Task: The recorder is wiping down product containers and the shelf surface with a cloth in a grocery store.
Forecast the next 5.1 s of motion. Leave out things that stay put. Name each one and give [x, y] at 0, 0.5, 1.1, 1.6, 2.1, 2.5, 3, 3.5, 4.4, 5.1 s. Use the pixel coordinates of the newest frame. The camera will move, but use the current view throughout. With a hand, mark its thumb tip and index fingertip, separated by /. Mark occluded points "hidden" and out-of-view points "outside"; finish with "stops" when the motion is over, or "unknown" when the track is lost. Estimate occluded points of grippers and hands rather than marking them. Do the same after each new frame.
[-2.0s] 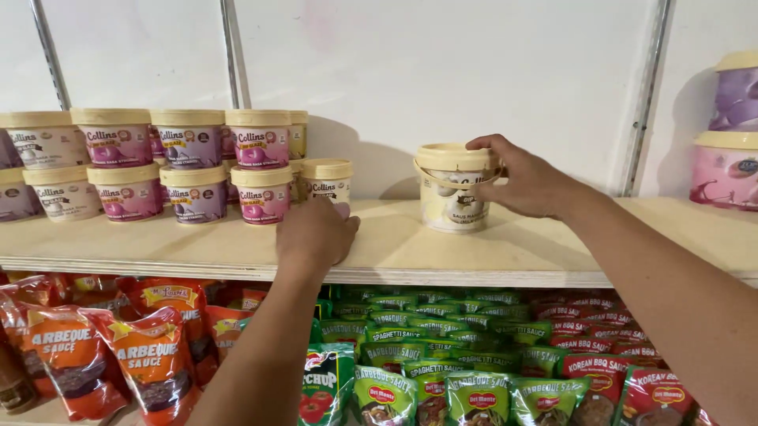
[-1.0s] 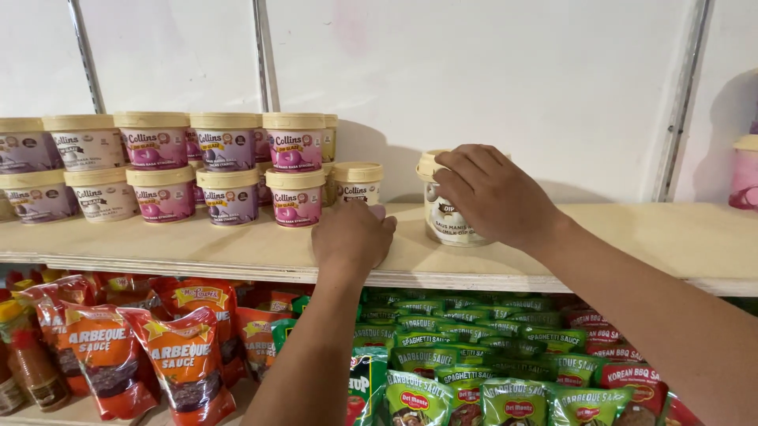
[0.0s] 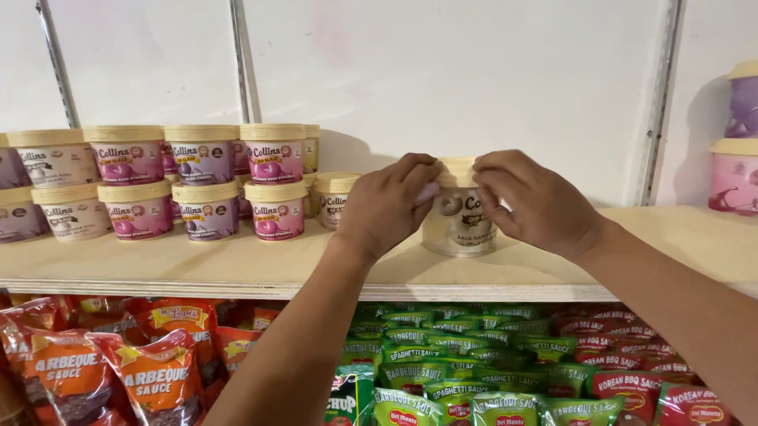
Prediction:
white Collins glaze tub: [459, 209] [456, 206] [451, 200] [459, 204] [417, 194] [406, 188] [402, 188] [401, 190] [412, 200] [412, 200]
pink cleaning cloth: [426, 193] [409, 193] [403, 218] [391, 224] hidden hidden hidden hidden hidden [631, 263]
left hand: [434, 194]/[433, 169] [436, 200]/[417, 154] [426, 212]/[396, 146] [400, 229]/[385, 194] [328, 227]/[308, 221] [335, 230]/[311, 223] [335, 229]/[312, 220] [335, 229]/[312, 228] [342, 232]/[320, 222] [716, 276]/[684, 273]
right hand: [477, 198]/[474, 181] [451, 148]/[462, 147] [462, 132]/[451, 125] [482, 130]/[468, 164] [413, 199]/[422, 164] [406, 192]/[414, 159] [406, 186]/[409, 161] [410, 178]/[408, 160] [495, 246]/[507, 226] outside

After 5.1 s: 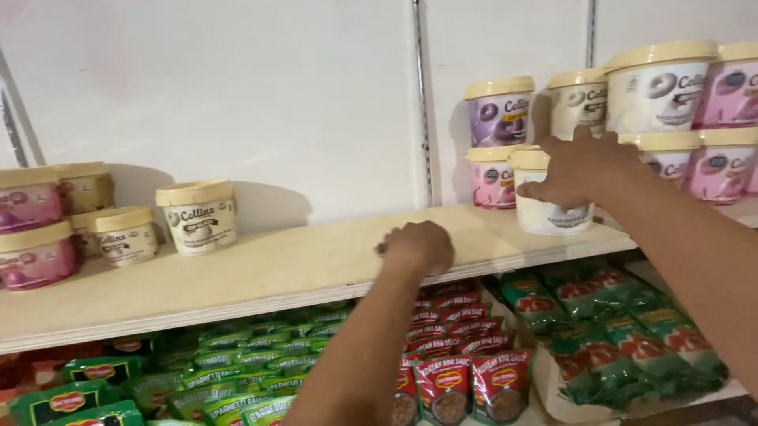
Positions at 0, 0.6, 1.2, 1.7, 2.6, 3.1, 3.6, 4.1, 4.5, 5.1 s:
white Collins glaze tub: [553, 193] [557, 160] [584, 118] [619, 117] [556, 162] [465, 209] [460, 201] [449, 180] [441, 194] [445, 183]
pink cleaning cloth: [385, 247] [337, 239] [650, 212] [427, 231] [509, 230] [449, 145] [495, 109] [439, 146] [445, 136] [495, 168]
left hand: [437, 250]/[429, 250] [375, 247]/[362, 250] [643, 231]/[647, 223] [476, 234]/[472, 232] [513, 184]/[527, 204] [433, 124]/[408, 100] [487, 200]/[453, 176] [464, 197]/[423, 144] [465, 232]/[418, 157] [460, 220]/[403, 158]
right hand: [520, 192]/[545, 137] [537, 140]/[563, 117] [557, 99]/[571, 76] [595, 98]/[616, 70] [531, 146]/[544, 119] [452, 186]/[445, 84] [511, 83]/[518, 54] [432, 175]/[419, 150] [431, 175]/[410, 149] [497, 169]/[480, 162]

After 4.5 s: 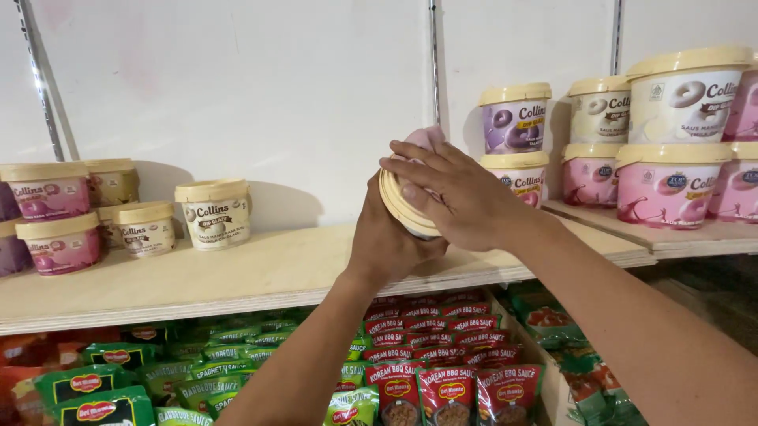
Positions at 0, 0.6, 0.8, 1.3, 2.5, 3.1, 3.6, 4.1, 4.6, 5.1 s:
white Collins glaze tub: [415, 201] [420, 190] [403, 186] [444, 206] [427, 161] [403, 168] [404, 158] [397, 193] [406, 207] [389, 202]
pink cleaning cloth: [424, 142] [482, 176] [444, 197] [422, 141] [484, 190] [453, 190] [448, 231] [433, 186] [416, 139] [435, 177]
left hand: [447, 242]/[400, 162] [443, 229]/[385, 163] [437, 213]/[367, 169] [451, 248]/[419, 168] [391, 159]/[416, 150] [378, 160]/[397, 155] [425, 163]/[382, 133] [423, 208]/[375, 164] [433, 254]/[386, 168] [416, 244]/[376, 165]
right hand: [408, 182]/[389, 154] [483, 177]/[467, 169] [451, 204]/[456, 187] [438, 131]/[439, 138] [468, 161]/[436, 143] [462, 180]/[435, 173] [467, 188]/[446, 173] [469, 140]/[451, 156] [408, 153]/[419, 147] [438, 190]/[451, 171]

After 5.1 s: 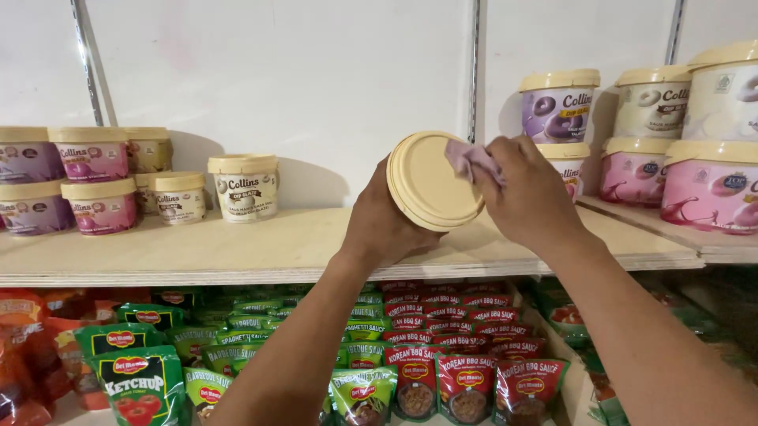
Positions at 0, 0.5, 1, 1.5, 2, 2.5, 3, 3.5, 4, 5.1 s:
white Collins glaze tub: [429, 183] [436, 181] [429, 200] [430, 178] [414, 163] [412, 203] [414, 196] [402, 198] [392, 200] [233, 107]
pink cleaning cloth: [471, 162] [422, 218] [414, 148] [434, 223] [397, 181] [457, 191] [456, 212] [442, 204] [447, 193] [374, 208]
left hand: [448, 229]/[413, 146] [448, 230]/[408, 150] [445, 239]/[408, 158] [441, 225]/[399, 150] [438, 212]/[367, 153] [423, 177]/[359, 184] [447, 185]/[395, 183] [377, 188]/[346, 175] [395, 234]/[365, 187] [265, 129]/[206, 120]
right hand: [474, 176]/[488, 158] [434, 230]/[440, 213] [424, 146]/[431, 127] [429, 233]/[427, 221] [444, 199]/[423, 195] [462, 168]/[454, 168] [459, 214]/[465, 192] [428, 236]/[433, 202] [438, 234]/[439, 224] [383, 233]/[394, 226]

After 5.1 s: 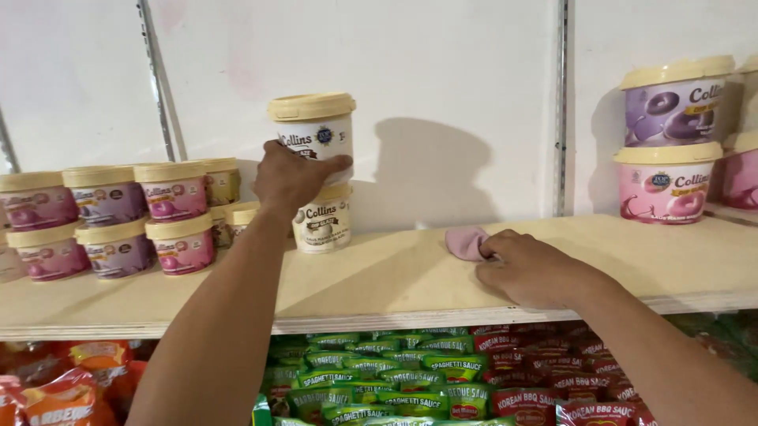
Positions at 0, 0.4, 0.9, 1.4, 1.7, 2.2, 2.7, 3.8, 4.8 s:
left hand: [348, 162]/[285, 156] [344, 161]/[281, 158] [345, 165]/[277, 161] [343, 198]/[280, 165] [342, 206]/[283, 173] [350, 192]/[287, 174] [346, 202]/[304, 182] [342, 191]/[320, 189] [351, 203]/[302, 179]
right hand: [484, 272]/[490, 261] [479, 274]/[489, 256] [471, 274]/[489, 259] stops

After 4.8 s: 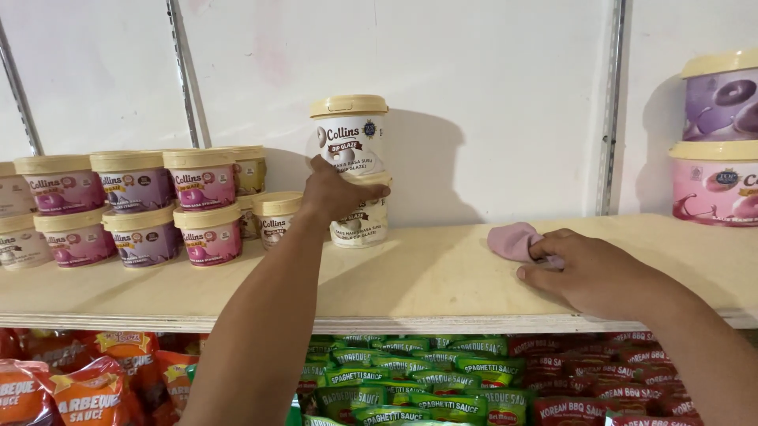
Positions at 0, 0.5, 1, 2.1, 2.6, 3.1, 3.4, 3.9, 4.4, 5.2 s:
pink cleaning cloth: [514, 241] [522, 249] [749, 234] [630, 275] [621, 272] [630, 274] [523, 249] [439, 288] [433, 274] [420, 245]
purple Collins glaze tub: [724, 97] [724, 97] [724, 97] [724, 97] [728, 108] [711, 102] [630, 89] [443, 207] [448, 192] [405, 207]
pink Collins glaze tub: [717, 183] [717, 183] [717, 183] outside [752, 214] [721, 219] stops
left hand: [386, 193]/[332, 166] [430, 238]/[384, 235] [552, 193]/[534, 194] [616, 259]/[602, 255] [625, 276]/[601, 275] [641, 282]/[613, 274] [519, 230]/[520, 225] [469, 216]/[441, 201] [480, 266]/[442, 179] [430, 255]/[370, 186]
right hand: [518, 274]/[537, 256] [568, 267]/[555, 262] [745, 265]/[738, 260] [730, 166]/outside [709, 184]/outside [701, 157]/outside [613, 156]/[702, 105] [465, 291]/[524, 196] [505, 242]/[524, 221] [439, 245]/[432, 240]

